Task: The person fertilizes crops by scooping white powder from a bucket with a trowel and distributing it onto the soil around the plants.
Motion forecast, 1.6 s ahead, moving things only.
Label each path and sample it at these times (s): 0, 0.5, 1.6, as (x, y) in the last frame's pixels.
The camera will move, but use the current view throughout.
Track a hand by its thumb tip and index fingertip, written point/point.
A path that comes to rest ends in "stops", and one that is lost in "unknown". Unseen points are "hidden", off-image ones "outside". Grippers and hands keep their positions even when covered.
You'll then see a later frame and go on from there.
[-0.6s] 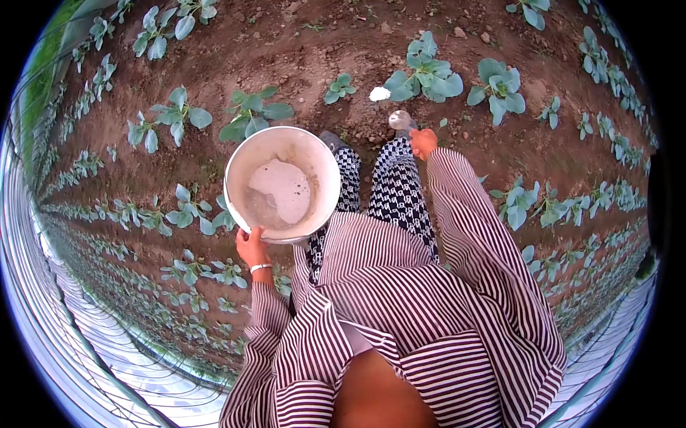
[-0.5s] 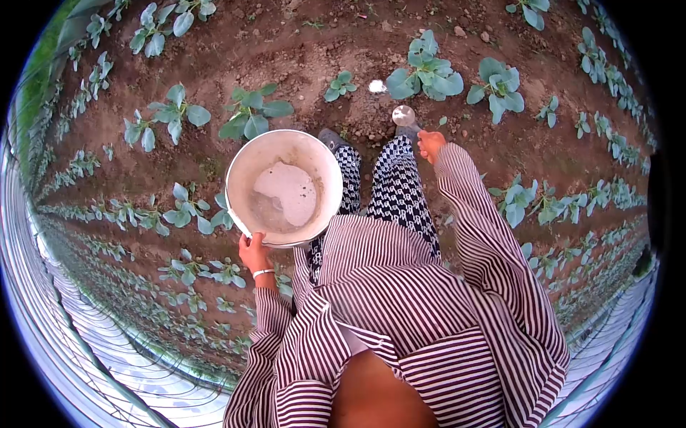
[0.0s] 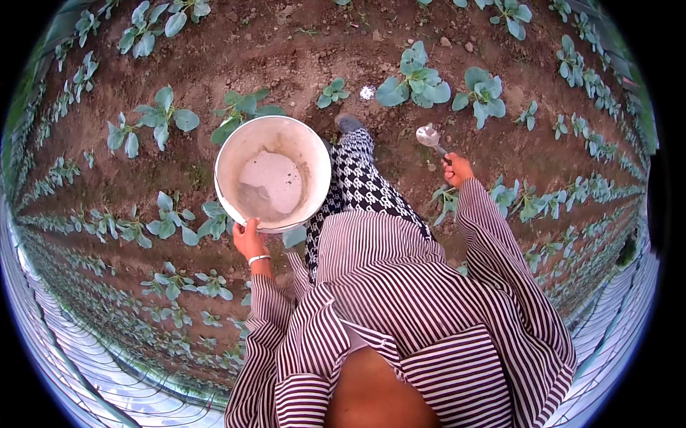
white plastic bucket: (272, 175) (293, 147) (220, 146)
small metal trowel: (437, 147) (440, 105) (251, 135)
left hand: (254, 218)/(246, 216) (260, 188)/(248, 184) (187, 184)/(170, 164)
right hand: (447, 154)/(445, 159) (456, 122)/(449, 125) (261, 148)/(261, 155)

